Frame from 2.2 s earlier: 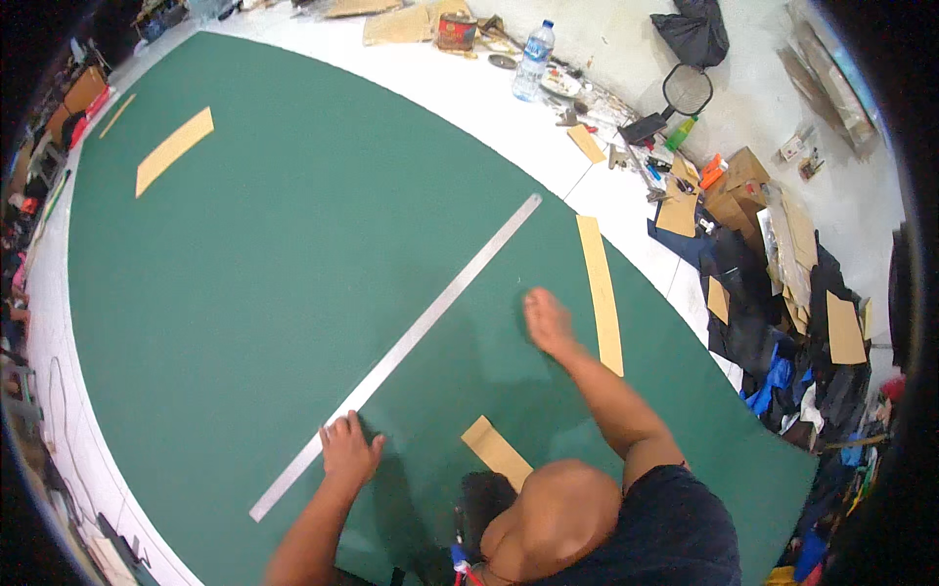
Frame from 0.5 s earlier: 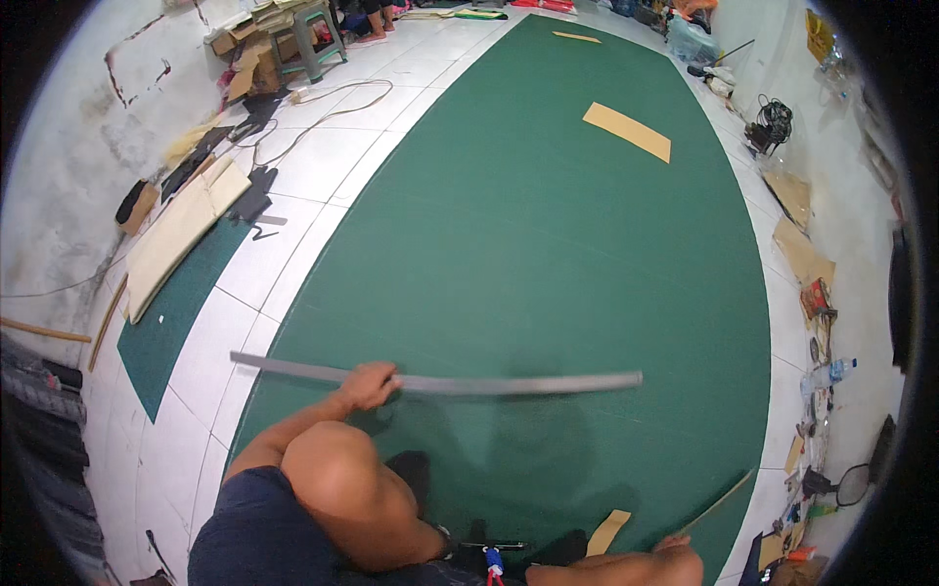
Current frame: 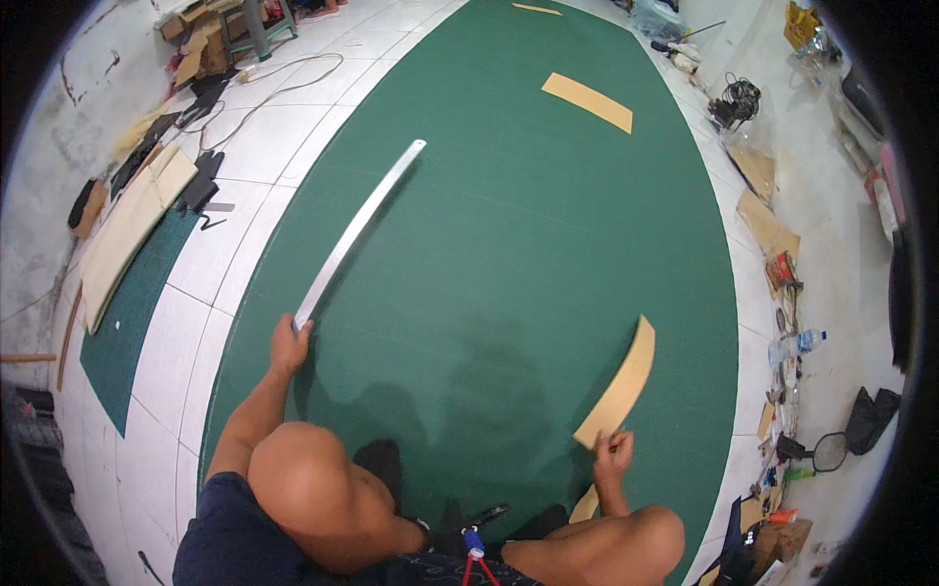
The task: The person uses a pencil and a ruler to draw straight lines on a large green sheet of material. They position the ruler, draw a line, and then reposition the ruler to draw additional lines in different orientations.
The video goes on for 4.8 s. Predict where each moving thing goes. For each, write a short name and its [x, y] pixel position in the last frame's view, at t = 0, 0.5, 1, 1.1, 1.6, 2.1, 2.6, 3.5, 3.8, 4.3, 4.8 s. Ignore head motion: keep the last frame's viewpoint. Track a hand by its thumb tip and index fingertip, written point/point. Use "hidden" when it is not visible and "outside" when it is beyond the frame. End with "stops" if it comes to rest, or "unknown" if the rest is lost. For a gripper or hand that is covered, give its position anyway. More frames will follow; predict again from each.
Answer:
long steel ruler: [335, 256] [317, 268] [319, 283] [323, 281] [324, 270] [327, 264] [324, 278] [290, 276] [292, 266] [306, 269] [291, 269]
yellow pencil: [616, 435] [619, 422] [674, 357] [666, 320] [415, 203] [351, 209] [358, 203] [354, 160] stops
long tan cardboard strip: [624, 387] [594, 362] [594, 362] [594, 362] [594, 362] hidden hidden hidden hidden hidden hidden
left hand: [311, 323]/[297, 323] [296, 314]/[282, 304] [314, 309]/[307, 295] [316, 311]/[312, 295] [306, 329]/[305, 298] [319, 340]/[302, 317] [295, 385]/[270, 401] [264, 362]/[244, 383] [263, 370]/[240, 388] unknown
right hand: [603, 435]/[613, 443] [595, 428]/[607, 424] [660, 376]/[667, 367] [655, 336]/[661, 326] [416, 220]/[414, 211] [341, 229]/[344, 220] [353, 220]/[349, 212] [347, 180]/[345, 171] stops

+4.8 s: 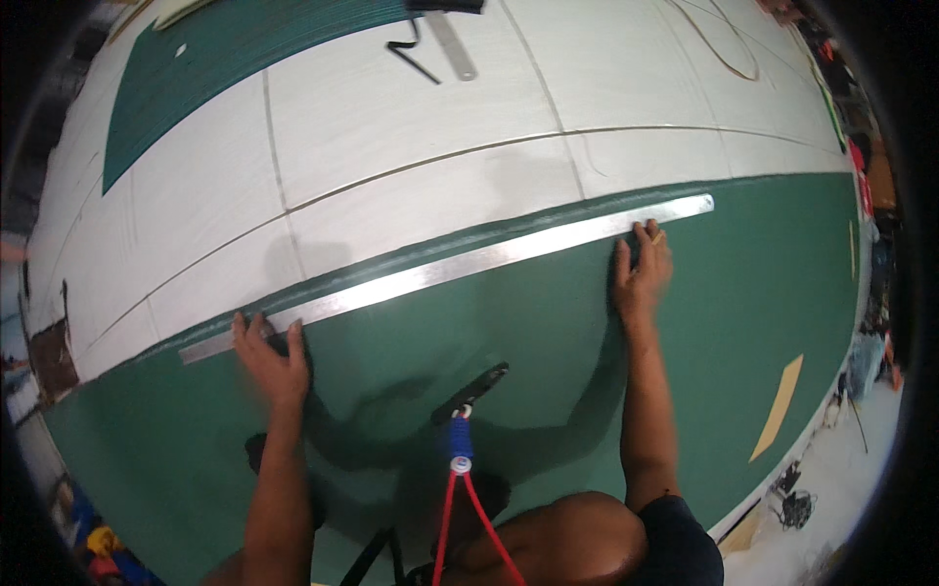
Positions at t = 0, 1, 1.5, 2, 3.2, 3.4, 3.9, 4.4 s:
long steel ruler: [443, 271] [460, 264] [420, 277] [413, 280] [454, 268] [454, 266] [474, 248] [427, 170]
yellow pencil: [656, 239] [654, 243] [489, 255] [392, 271] [669, 202] [641, 217] [547, 264] [535, 265]
left hand: [292, 326]/[256, 314] [349, 311]/[331, 294] [357, 310]/[341, 293] [362, 309]/[344, 295] [354, 310]/[339, 295] [351, 310]/[334, 295] [332, 289]/[305, 276] [298, 249]/[288, 212]
right hand: [623, 245]/[639, 226] [623, 247]/[640, 227] [470, 247]/[464, 231] [380, 279]/[382, 270] [642, 204]/[650, 204] [513, 245]/[518, 238] [524, 266]/[525, 246] [523, 270]/[532, 252]

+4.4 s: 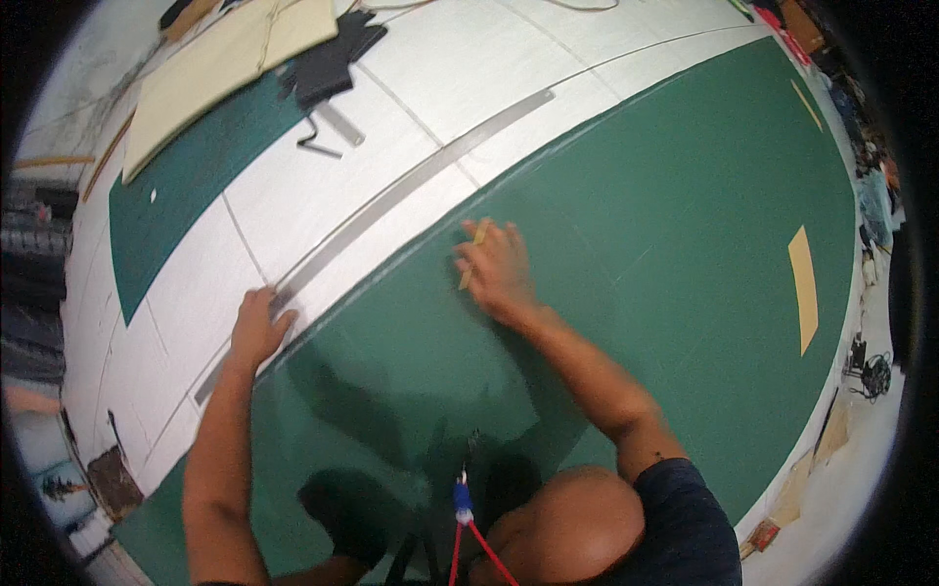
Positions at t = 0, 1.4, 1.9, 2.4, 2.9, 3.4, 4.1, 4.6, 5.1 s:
long steel ruler: [359, 221] [392, 207] stops
yellow pencil: [472, 258] hidden [572, 558] [580, 539] [588, 519] [540, 434] [615, 482] [563, 393] [628, 452]
long tan cardboard strip: hidden [598, 542] [598, 542] [613, 516] [600, 520] [548, 430] [469, 367] stops
left hand: [293, 316]/[278, 291] [323, 362]/[337, 321] [187, 345]/[176, 298] [244, 372]/[246, 353] outside outside/[384, 550] [455, 463]/[484, 458] [343, 579]/[372, 549] outside
right hand: [464, 266]/[466, 249] [511, 584]/[519, 584] [561, 548]/[571, 548] [572, 510]/[588, 516] [560, 512]/[587, 509] [504, 435]/[534, 421] [572, 480]/[593, 470] [527, 400]/[540, 389] [605, 451]/[609, 447]

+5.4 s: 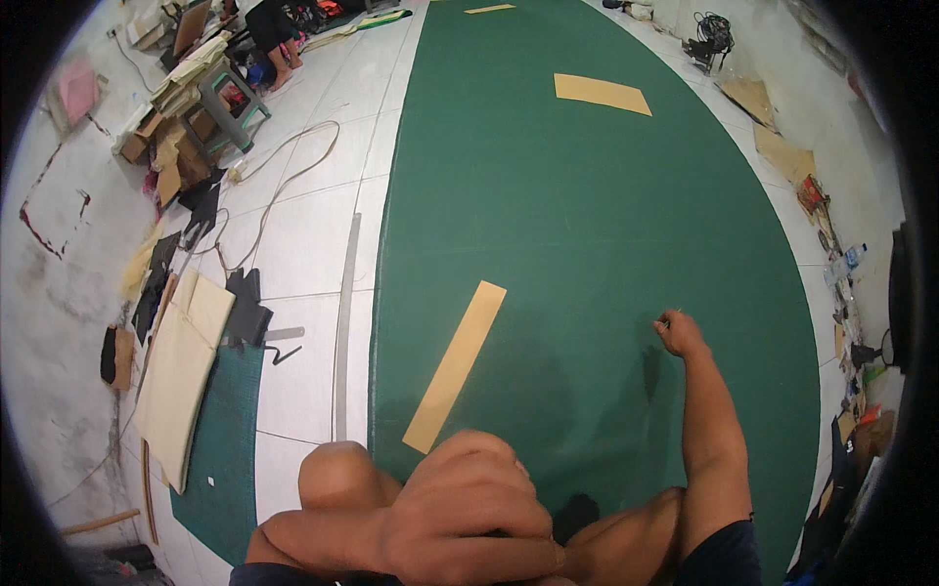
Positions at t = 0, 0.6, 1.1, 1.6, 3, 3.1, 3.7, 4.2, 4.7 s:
yellow pencil: [675, 315] [676, 317] [673, 314] [673, 314] [642, 311] [634, 310] [595, 314] [558, 349] [474, 398]
left hand: [551, 584]/[549, 555] outside/[531, 565] outside/[525, 568] outside/[536, 560] [514, 542]/[505, 523] [513, 548]/[502, 529] [361, 345]/[359, 325] [365, 354]/[367, 321] [388, 360]/[391, 309]
right hand: [656, 323]/[662, 322] [661, 326]/[668, 323] [660, 325]/[666, 322] [657, 326]/[664, 322] [628, 319]/[633, 318] [620, 317]/[625, 316] [585, 327]/[590, 321] [549, 372]/[553, 358] [451, 412]/[464, 395]

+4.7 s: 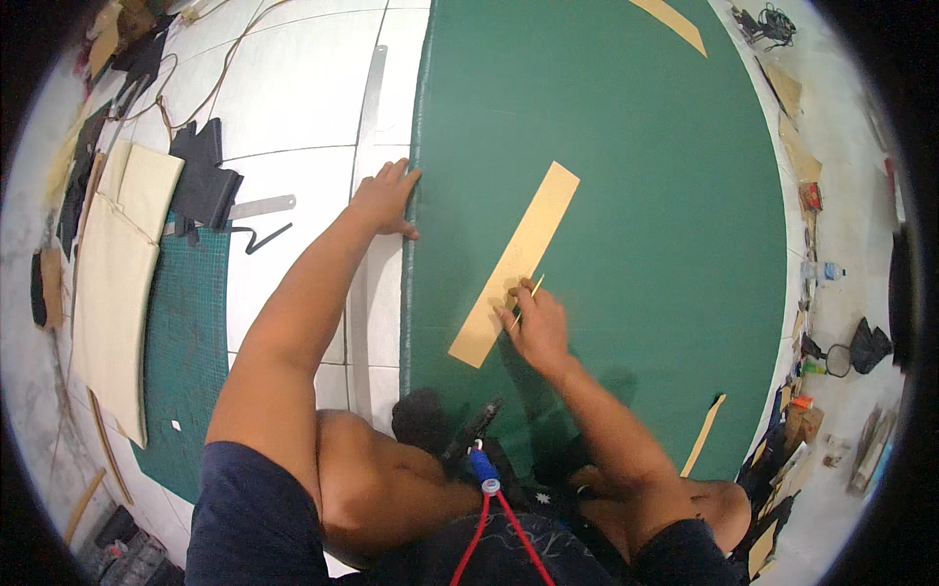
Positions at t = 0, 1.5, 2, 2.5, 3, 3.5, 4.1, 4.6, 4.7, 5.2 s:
yellow pencil: [530, 297] [467, 268] [479, 282] [477, 286] [475, 286] [476, 285] [474, 283] [471, 283] [471, 284] [503, 157]
long tan cardboard strip: [515, 264] [444, 215] stops
left hand: [411, 239]/[416, 173] [426, 198]/[432, 133] [424, 197]/[434, 127] [420, 201]/[432, 127] [419, 201]/[432, 129] [420, 203]/[430, 130] [418, 200]/[429, 130] [434, 233]/[438, 166] [430, 241]/[439, 163] [433, 247]/[448, 161]
right hand: [502, 312]/[515, 292] [446, 289]/[444, 262] [452, 304]/[455, 274] [448, 312]/[451, 281] [447, 314]/[449, 283] [446, 313]/[448, 283] [446, 313]/[448, 284] [446, 310]/[448, 280] [446, 310]/[447, 279] [496, 159]/[496, 153]

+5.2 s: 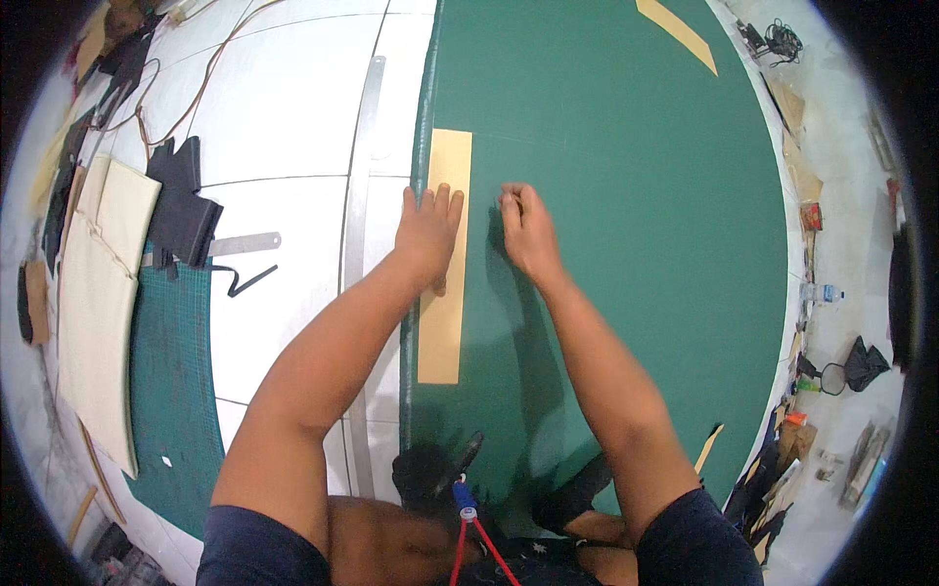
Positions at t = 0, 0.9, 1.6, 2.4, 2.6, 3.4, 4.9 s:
yellow pencil: [512, 193] [477, 136] [464, 231] [466, 351] [489, 338] [465, 346] [529, 330]
left hand: [432, 291]/[449, 195] [432, 294]/[451, 198] [427, 293]/[446, 194] [426, 288]/[446, 192] [424, 284]/[449, 209] [435, 353]/[442, 258] [437, 318]/[437, 246]
right hand: [505, 197]/[503, 188] [477, 144]/[475, 136] [468, 247]/[462, 232] [468, 357]/[466, 343] [482, 346]/[479, 335] [464, 357]/[461, 346] [526, 337]/[520, 326]

